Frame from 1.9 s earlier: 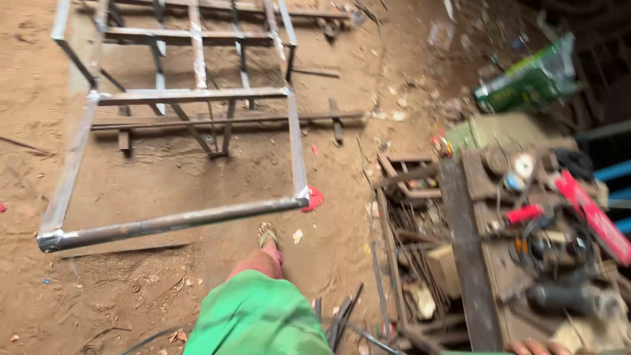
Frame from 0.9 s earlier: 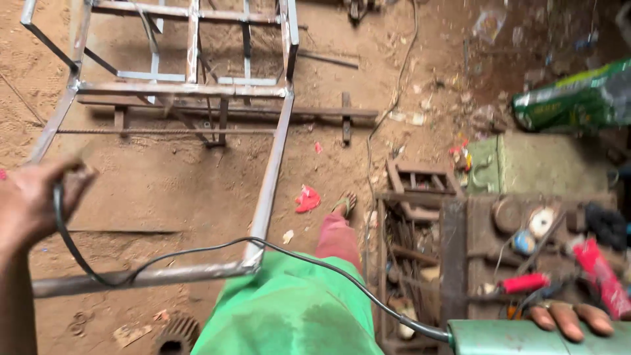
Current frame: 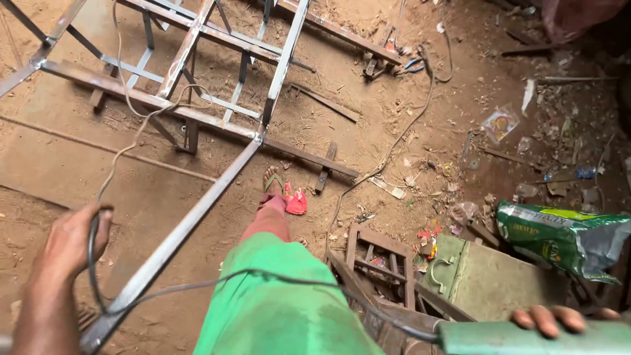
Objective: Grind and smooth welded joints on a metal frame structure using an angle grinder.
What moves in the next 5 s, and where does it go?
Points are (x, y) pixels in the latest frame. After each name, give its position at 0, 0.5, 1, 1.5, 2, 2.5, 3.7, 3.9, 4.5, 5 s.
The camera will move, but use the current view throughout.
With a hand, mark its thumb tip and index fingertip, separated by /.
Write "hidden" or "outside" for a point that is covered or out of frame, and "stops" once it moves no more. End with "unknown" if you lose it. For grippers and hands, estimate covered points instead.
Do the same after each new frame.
green angle grinder with yellow disc: (546, 335) (569, 206) (592, 76) (358, 84) (298, 89) (299, 86) (316, 25) (317, 28) (310, 14) (317, 19)
black grinder power cord: (177, 288) (159, 198) (200, 178) (275, 27) stops
left hand: (108, 214)/(106, 209) (105, 63)/(108, 55) (196, 65)/(198, 61) (363, 118)/(346, 124) (306, 111)/(286, 94) (304, 109)/(288, 91) outside outside/(297, 4) outside outside

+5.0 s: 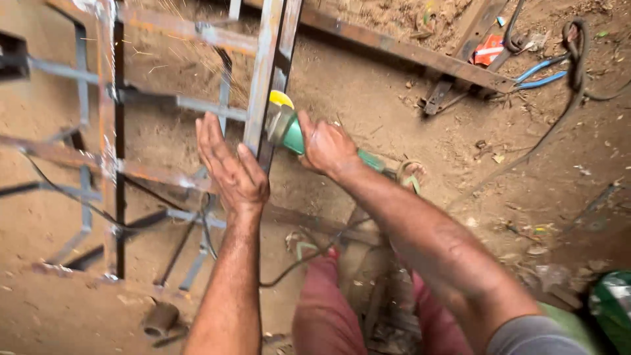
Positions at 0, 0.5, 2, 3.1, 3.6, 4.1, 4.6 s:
green angle grinder with yellow disc: (301, 136) (316, 154) (303, 144) (387, 149) (206, 44) (231, 52) (151, 93)
left hand: (242, 144)/(211, 115) (238, 145)/(212, 119) (343, 177)/(321, 166) (379, 223)/(356, 184) (229, 81)/(224, 85) (251, 96)/(249, 97) (189, 107)/(196, 105)
right hand: (301, 156)/(308, 121) (311, 169)/(317, 142) (291, 172)/(308, 139) (346, 175)/(394, 124) (198, 50)/(224, 48) (218, 61)/(257, 40) (158, 123)/(153, 66)

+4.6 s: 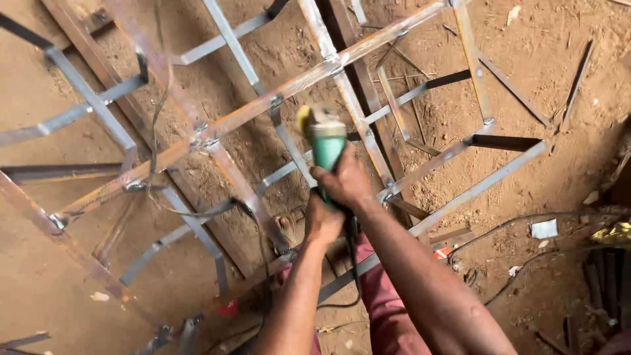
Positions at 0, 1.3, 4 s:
green angle grinder with yellow disc: (326, 148) (336, 157) outside
left hand: (354, 190)/(342, 181) (354, 224)/(330, 203) outside
right hand: (315, 171)/(345, 136) (320, 184)/(361, 145) unknown

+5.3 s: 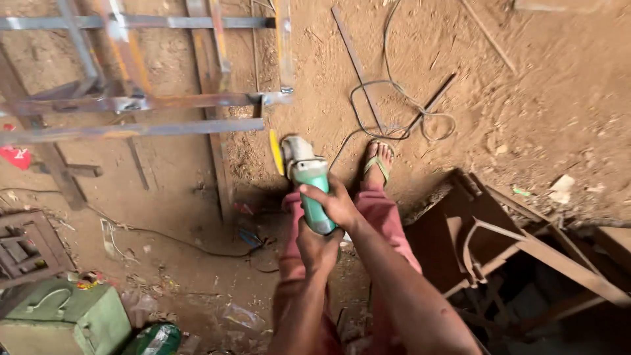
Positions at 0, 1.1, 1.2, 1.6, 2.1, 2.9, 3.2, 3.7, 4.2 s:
green angle grinder with yellow disc: (310, 183) (311, 165) (308, 165) (310, 167) (310, 160) (306, 195) (271, 190) (250, 182) (317, 155)
left hand: (341, 229)/(317, 216) (339, 209)/(318, 195) (339, 210)/(318, 196) (341, 211)/(319, 196) (342, 205)/(318, 189) (311, 248)/(303, 223) (275, 227)/(259, 205) (261, 226)/(245, 200) (330, 214)/(316, 186)
right hand: (305, 186)/(307, 178) (303, 172)/(316, 153) (302, 173)/(315, 152) (303, 174)/(315, 153) (302, 167)/(314, 147) (289, 215)/(295, 196) (253, 210)/(260, 193) (240, 203)/(251, 184) (311, 174)/(331, 152)

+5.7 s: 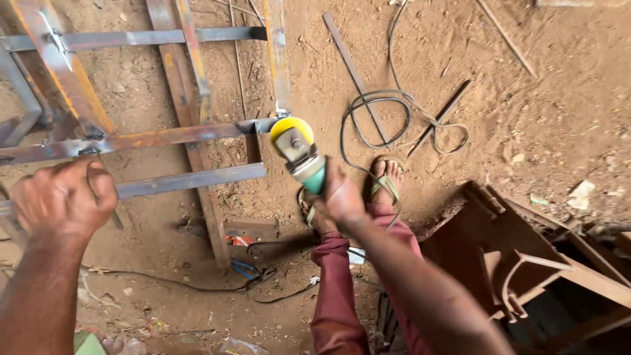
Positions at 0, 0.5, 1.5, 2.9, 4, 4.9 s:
green angle grinder with yellow disc: (308, 168) (287, 162) (285, 222) (275, 239) (249, 222) (297, 223)
left hand: (88, 171)/(91, 175) (81, 164)/(83, 172) (291, 261)/(272, 232) (270, 272)/(258, 242) (247, 261)/(230, 236) (328, 265)/(309, 241)
right hand: (307, 191)/(323, 155) (280, 179)/(306, 153) (271, 251)/(280, 217) (255, 262)/(266, 235) (233, 244)/(246, 216) (286, 248)/(315, 211)

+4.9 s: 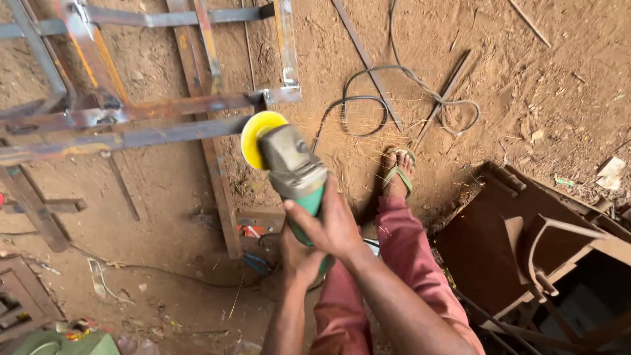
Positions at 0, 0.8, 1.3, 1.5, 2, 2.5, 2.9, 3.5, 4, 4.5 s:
green angle grinder with yellow disc: (299, 182) (323, 159) (328, 158) (329, 158) (306, 188) (267, 198) (317, 192) (367, 114) (350, 88) (323, 60)
left hand: (332, 226)/(312, 205) (373, 207)/(344, 190) (378, 203)/(337, 200) (375, 203)/(334, 204) (349, 237)/(317, 214) (265, 243)/(244, 214) (341, 252)/(314, 224) (453, 123)/(409, 115) (439, 82)/(394, 97) (417, 44)/(391, 56)
right hand: (287, 203)/(317, 171) (314, 178)/(339, 146) (336, 152)/(331, 155) (336, 154)/(325, 170) (300, 213)/(322, 176) (252, 212)/(260, 193) (305, 216)/(315, 196) (374, 155)/(362, 95) (357, 113)/(345, 80) (333, 88)/(328, 53)

